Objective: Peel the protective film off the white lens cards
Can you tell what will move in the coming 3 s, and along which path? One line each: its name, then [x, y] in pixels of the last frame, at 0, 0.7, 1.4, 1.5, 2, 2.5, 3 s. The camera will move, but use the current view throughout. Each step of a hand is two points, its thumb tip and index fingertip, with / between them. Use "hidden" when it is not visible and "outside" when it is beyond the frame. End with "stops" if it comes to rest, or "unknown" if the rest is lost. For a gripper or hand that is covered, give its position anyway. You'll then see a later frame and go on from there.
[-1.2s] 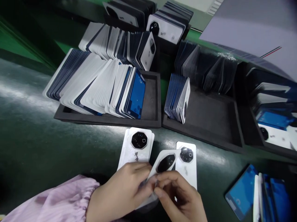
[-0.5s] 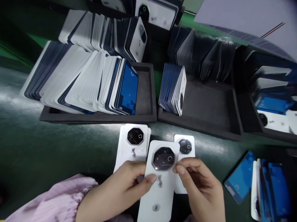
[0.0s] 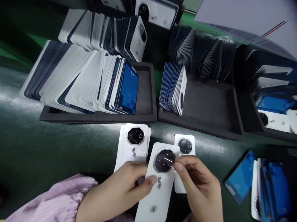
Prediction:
white card with black octagonal lens: [158, 183] [158, 181] [161, 180] [163, 181] [183, 163] stops
white card with black octagonal lens: [132, 153] [132, 153] [132, 153] [132, 153] [132, 153] [132, 153] [148, 162]
clear protective lens film: [168, 158] [166, 157] [166, 160] [165, 163] [185, 143] stops
left hand: [156, 175]/[148, 189] [154, 174]/[158, 186] [158, 179]/[156, 193] [158, 179]/[157, 194] [131, 158]/[131, 171] [135, 166]/[132, 179] [129, 142]/[132, 138]
right hand: [175, 162]/[175, 167] [175, 161]/[174, 166] [172, 158]/[177, 163] [169, 162]/[173, 168] [194, 150]/[203, 146] [140, 167]/[144, 173] [160, 163]/[160, 155]

